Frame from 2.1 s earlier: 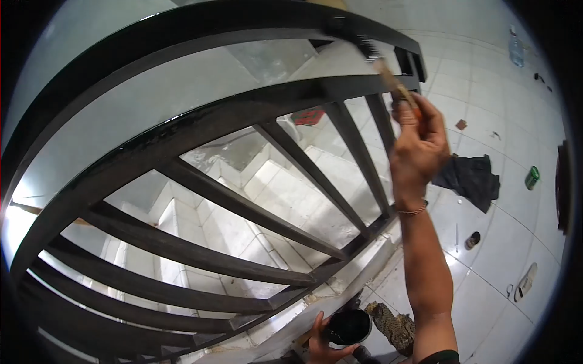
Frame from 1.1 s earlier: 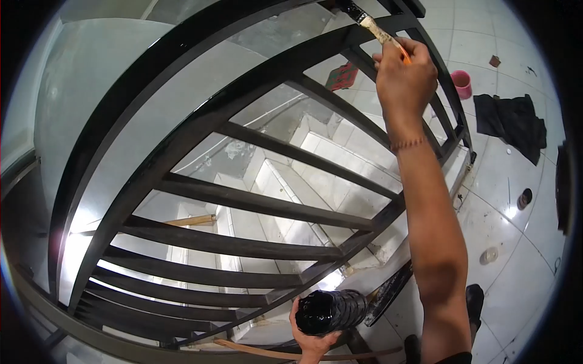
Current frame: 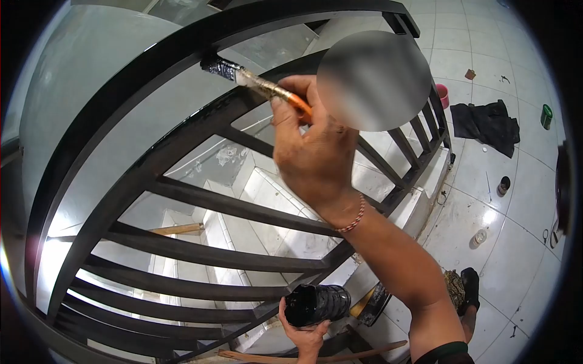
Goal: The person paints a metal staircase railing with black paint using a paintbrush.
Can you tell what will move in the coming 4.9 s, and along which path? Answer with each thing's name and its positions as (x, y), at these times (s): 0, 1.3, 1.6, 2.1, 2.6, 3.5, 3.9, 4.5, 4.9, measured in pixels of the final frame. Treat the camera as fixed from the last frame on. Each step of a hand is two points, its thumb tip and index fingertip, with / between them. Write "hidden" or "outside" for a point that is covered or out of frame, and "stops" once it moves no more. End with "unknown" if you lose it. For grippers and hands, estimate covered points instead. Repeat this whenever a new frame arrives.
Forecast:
paintbrush with orange-tipped wooden handle: (256, 84) (260, 69) (185, 114) (314, 69) (365, 49) (344, 64) (361, 37) (376, 40) (361, 28)
plastic cup of black paint: (316, 305) (295, 323) (301, 324) (311, 328) (309, 330) (302, 327) (300, 325) (293, 327) (288, 325)
left hand: (330, 321)/(284, 299) (309, 338)/(263, 319) (315, 338)/(269, 320) (324, 342)/(279, 323) (320, 342)/(276, 329) (315, 342)/(269, 320) (312, 341)/(267, 319) (306, 343)/(262, 322) (300, 342)/(255, 320)
right hand: (282, 97)/(287, 89) (285, 85)/(292, 80) (219, 129)/(222, 113) (326, 94)/(335, 87) (376, 67)/(380, 63) (366, 92)/(368, 85) (372, 51)/(376, 49) (389, 54)/(384, 58) (377, 43)/(371, 41)

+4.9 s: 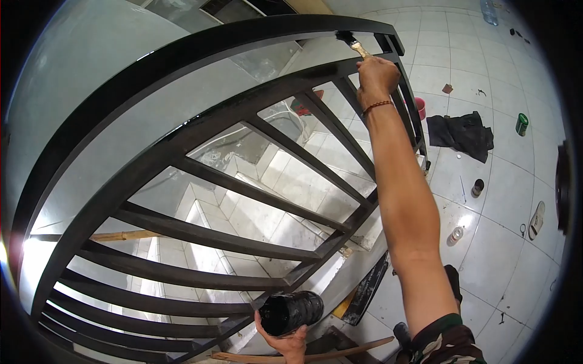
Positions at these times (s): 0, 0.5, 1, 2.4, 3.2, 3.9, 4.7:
paintbrush with orange-tipped wooden handle: (358, 47) (362, 61) (348, 52) (383, 48) (333, 50) (267, 68) (252, 95)
plastic cup of black paint: (291, 312) (279, 321) (277, 321) (294, 306) (287, 324) (278, 334) (265, 326)
left hand: (306, 326)/(255, 311) (295, 335)/(245, 319) (293, 335)/(246, 320) (307, 319)/(259, 305) (302, 335)/(256, 323) (292, 346)/(243, 332) (279, 337)/(234, 325)
right hand: (370, 60)/(365, 59) (371, 74)/(365, 75) (363, 61)/(357, 63) (391, 55)/(393, 59) (350, 58)/(348, 58) (286, 80)/(285, 80) (266, 117)/(276, 109)

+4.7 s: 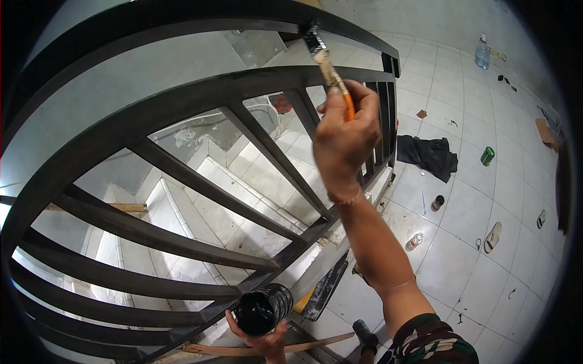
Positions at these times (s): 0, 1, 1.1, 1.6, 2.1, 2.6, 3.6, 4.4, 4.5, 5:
paintbrush with orange-tipped wooden handle: (327, 69) outside (394, 20) hidden (377, 74) (308, 67) (217, 64) (202, 76) (218, 67) (253, 53)
plastic cup of black paint: (263, 308) (252, 310) (251, 309) (234, 315) (239, 313) (248, 324) (245, 336) (322, 299) (340, 288) (368, 270)
left hand: (282, 319)/(225, 311) (277, 323)/(213, 313) (276, 322)/(212, 313) (256, 328)/(200, 316) (260, 327)/(200, 317) (273, 338)/(210, 326) (269, 351)/(213, 339) (343, 317)/(287, 298) (359, 305)/(309, 288) (382, 281)/(339, 274)
right hand: (336, 90)/(342, 87) (429, 13)/(423, 9) (430, 25)/(421, 20) unknown

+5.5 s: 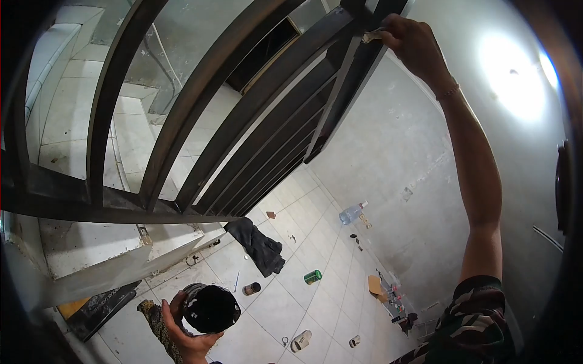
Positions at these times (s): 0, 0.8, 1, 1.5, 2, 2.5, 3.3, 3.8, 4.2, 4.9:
paintbrush with orange-tipped wooden handle: (373, 36) hidden outside outside (409, 31) (412, 42) (457, 28) hidden (480, 0) hidden
plastic cup of black paint: (210, 308) (209, 303) (202, 304) (200, 304) (200, 302) (199, 301) (207, 297) (217, 293) (229, 290) (274, 288)
left hand: (227, 330)/(162, 299) (225, 323)/(159, 292) (220, 322)/(153, 291) (217, 323)/(150, 293) (218, 322)/(146, 292) (215, 320)/(145, 290) (221, 318)/(153, 285) (230, 314)/(161, 281) (243, 312)/(170, 277) (286, 320)/(180, 267)

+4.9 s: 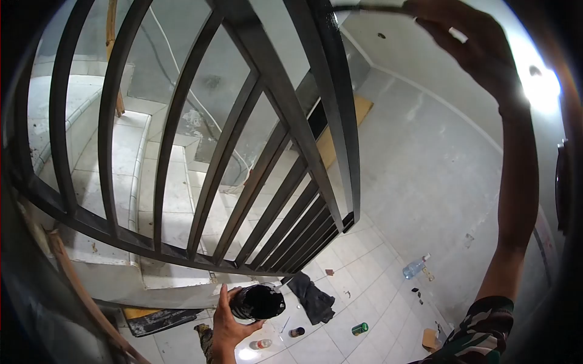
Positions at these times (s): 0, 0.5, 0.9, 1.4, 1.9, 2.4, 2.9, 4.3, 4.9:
paintbrush with orange-tipped wooden handle: (383, 9) outside outside hidden (405, 236) (397, 272) (376, 291) (379, 271) (384, 269)
plastic cup of black paint: (257, 302) (255, 297) (238, 288) (218, 277) (228, 252) (296, 271) (322, 281) (312, 277) (312, 284)
left hand: (264, 322)/(222, 284) (264, 321)/(212, 267) (249, 318)/(188, 243) (231, 314)/(163, 218) (238, 295)/(166, 172) (296, 303)/(264, 210) (310, 312)/(297, 223) (306, 309)/(283, 221) (304, 313)/(286, 229)
right hand: (420, 19)/(409, 7) outside outside unknown

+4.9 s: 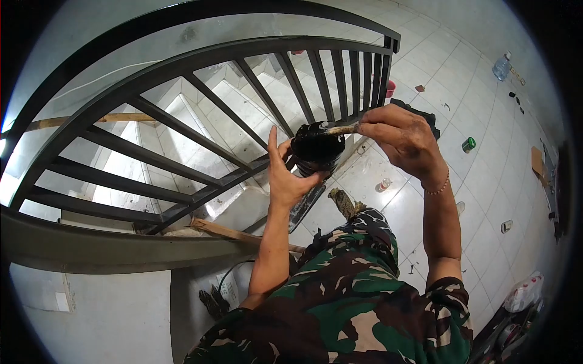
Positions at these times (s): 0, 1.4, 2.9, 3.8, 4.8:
paintbrush with orange-tipped wooden handle: (342, 129) (340, 100) (349, 63) (303, 42) (252, 41)
plastic cup of black paint: (317, 148) (303, 118) (300, 139) (288, 168) (273, 172)
left hand: (323, 171)/(274, 126) (315, 135)/(270, 105) (313, 150)/(269, 139) (300, 178)/(266, 165) (284, 181)/(250, 170)
right hand: (370, 133)/(364, 131) (357, 98)/(358, 92) (360, 85)/(361, 78) (307, 53)/(317, 53) (259, 56)/(268, 51)

